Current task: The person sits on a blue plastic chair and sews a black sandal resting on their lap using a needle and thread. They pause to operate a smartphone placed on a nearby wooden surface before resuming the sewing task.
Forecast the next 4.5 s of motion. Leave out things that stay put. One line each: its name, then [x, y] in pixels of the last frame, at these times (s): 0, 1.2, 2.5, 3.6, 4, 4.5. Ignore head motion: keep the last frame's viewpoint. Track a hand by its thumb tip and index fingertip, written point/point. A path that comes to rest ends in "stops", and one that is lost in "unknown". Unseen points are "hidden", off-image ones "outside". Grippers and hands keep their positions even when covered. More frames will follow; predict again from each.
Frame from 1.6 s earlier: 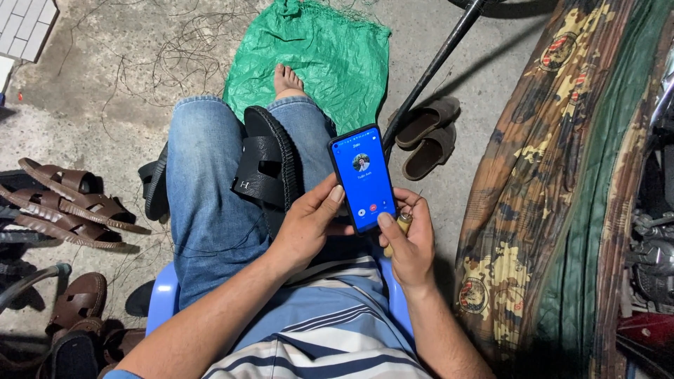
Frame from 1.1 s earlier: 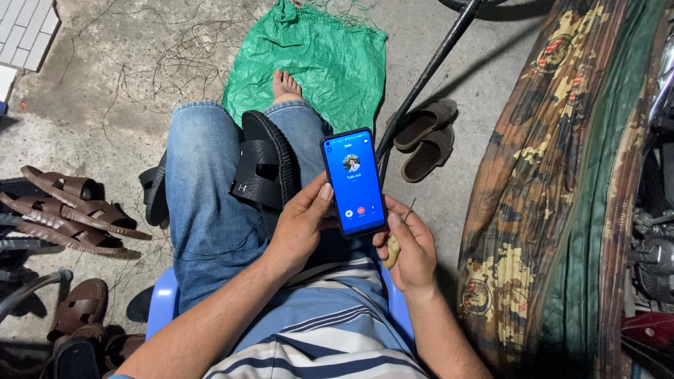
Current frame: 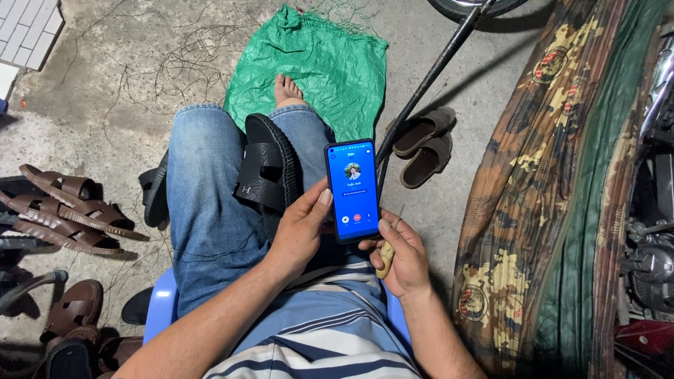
smartphone with blue screen: [354, 191] [511, 229] stops
left hand: [328, 194]/[336, 173] [242, 223]/[239, 207] [274, 223]/[269, 218] stops
right hand: [382, 222]/[374, 211] [512, 254]/[514, 250] [511, 248]/[517, 250] [506, 243]/[513, 250] stops

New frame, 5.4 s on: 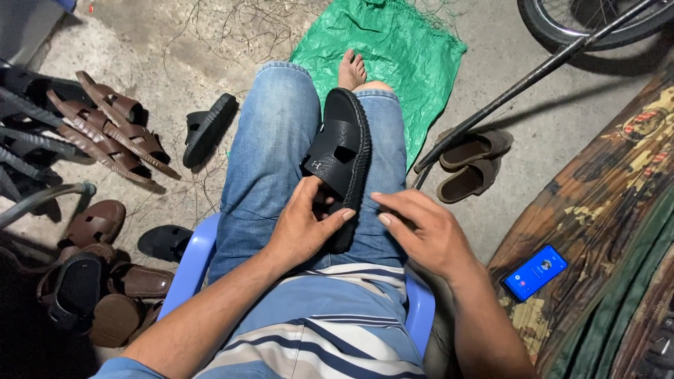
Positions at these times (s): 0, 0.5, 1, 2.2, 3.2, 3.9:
wooden-handled sewing awl: [398, 217] [366, 194] [361, 196] hidden [369, 189] [362, 191]
left hand: [349, 213]/[332, 185] [340, 207]/[329, 176] [339, 207]/[329, 174] [346, 210]/[351, 193] [353, 208]/[346, 174] [340, 200]/[341, 183]
right hand: [382, 217]/[373, 196] [365, 201]/[352, 187] [369, 201]/[351, 188] [349, 204]/[351, 191] [373, 201]/[369, 179] [366, 195]/[358, 179]

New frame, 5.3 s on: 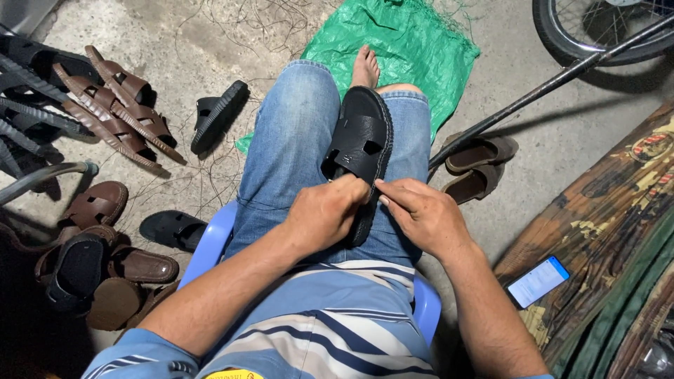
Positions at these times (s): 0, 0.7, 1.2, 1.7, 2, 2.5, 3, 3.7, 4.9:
black sandal with H logo: [360, 153] [360, 147] [360, 155] [358, 158] [357, 158] [358, 160] [358, 161] [432, 180] [357, 160]
wooden-handled sewing awl: hidden [415, 211] [409, 204] [402, 206] [399, 206] [409, 200] [399, 213] [438, 283] [380, 242]
black sewing thread: hidden hidden hidden hidden [377, 193] [382, 193] [365, 201] [384, 203] hidden
left hand: [352, 204]/[363, 197] [375, 212]/[381, 185] [363, 213]/[370, 206] [345, 214]/[354, 205] [342, 198]/[347, 191] [347, 202]/[343, 180] [352, 200]/[351, 183] [417, 247]/[411, 188] [342, 216]/[343, 186]
right hand: [384, 200]/[373, 184] [423, 218]/[403, 191] [388, 199]/[387, 197] unknown

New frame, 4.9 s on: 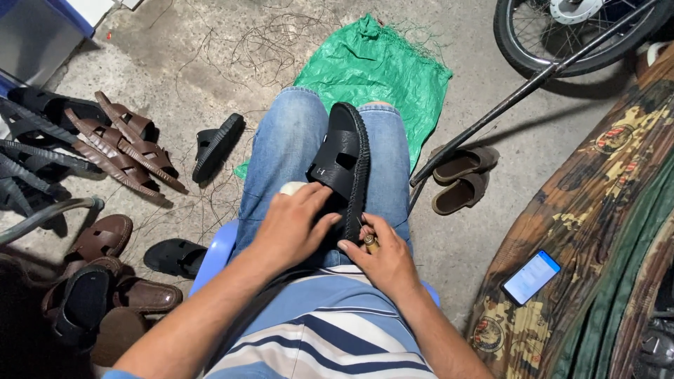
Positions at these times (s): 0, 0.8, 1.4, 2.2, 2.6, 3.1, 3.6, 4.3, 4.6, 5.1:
black sandal with H logo: [342, 168] [342, 166] [347, 166] [360, 163] [345, 166] [337, 166] [336, 159] [334, 161] stops
wooden-handled sewing awl: [371, 242] [368, 187] [363, 190] hidden hidden [394, 171] [385, 193] [601, 167] [383, 197] [385, 189]
black sewing thread: hidden [271, 212] [268, 215] [339, 199] [320, 202] [373, 176] [350, 191] [403, 189] [363, 190] [362, 188]
left hand: [333, 218]/[332, 192] [343, 191]/[341, 194] [349, 197]/[348, 201] [345, 213]/[348, 211] [332, 201]/[318, 198] [332, 201]/[345, 180] [345, 198]/[347, 191] [332, 214]/[337, 200] [326, 207]/[329, 200] [342, 217]/[329, 193]
right hand: [345, 244]/[364, 219] [382, 198]/[368, 185] [382, 203]/[367, 192] [385, 197]/[373, 192] [367, 199]/[357, 193] [407, 194]/[381, 176] [364, 195]/[355, 186] [634, 137]/[631, 141] [370, 195]/[367, 182] [367, 189]/[364, 184]

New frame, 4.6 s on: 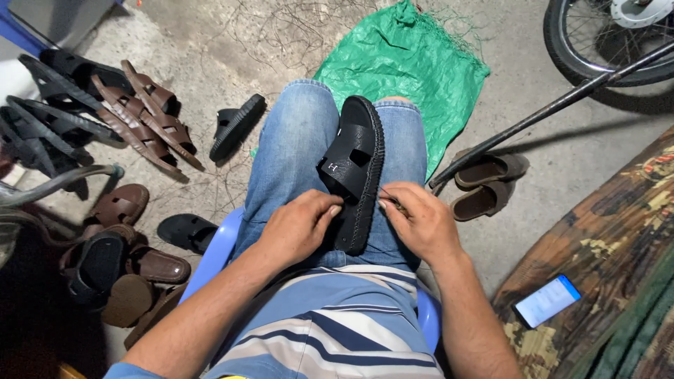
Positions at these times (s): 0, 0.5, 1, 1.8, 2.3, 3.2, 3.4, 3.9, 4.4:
wooden-handled sewing awl: [398, 206] [401, 198] [404, 232] [368, 191] hidden hidden hidden hidden [417, 183]
black sewing thread: [377, 197] [376, 194] [367, 220] hidden hidden [322, 219] [324, 217] [339, 202] [390, 184]
left hand: [337, 211]/[341, 202] [353, 223]/[342, 195] [299, 204]/[311, 208] [354, 203]/[347, 195] [360, 201]/[360, 195] [315, 221]/[316, 215] [315, 226]/[321, 221] [346, 200]/[331, 195] [332, 205]/[356, 179]
right hand: [385, 203]/[383, 189] [382, 195]/[380, 190] [385, 232]/[377, 223] [388, 207]/[372, 194] [388, 209]/[374, 194] [378, 199]/[373, 191] [376, 198]/[371, 193] [374, 200]/[368, 192] [441, 203]/[413, 177]

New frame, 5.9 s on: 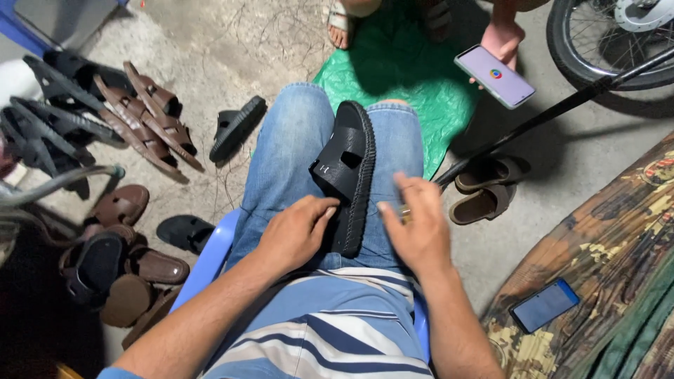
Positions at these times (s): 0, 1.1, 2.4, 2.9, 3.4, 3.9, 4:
black sandal with H logo: [345, 172] [345, 171] [348, 167] [364, 171] [349, 168] stops
wooden-handled sewing awl: [404, 213] [422, 205] [363, 191] [364, 189] [365, 187] [366, 191] [371, 193]
left hand: [331, 211]/[338, 205] [321, 215]/[331, 206] [353, 203]/[353, 204] [315, 216]/[319, 211] [337, 203]/[334, 197] [338, 211]/[326, 204] [338, 207]/[324, 203]
right hand: [386, 204]/[399, 178] [400, 202]/[399, 189] [384, 206]/[370, 193] [387, 211]/[375, 198] [369, 198]/[363, 191] [387, 209]/[370, 194] [387, 208]/[373, 196]

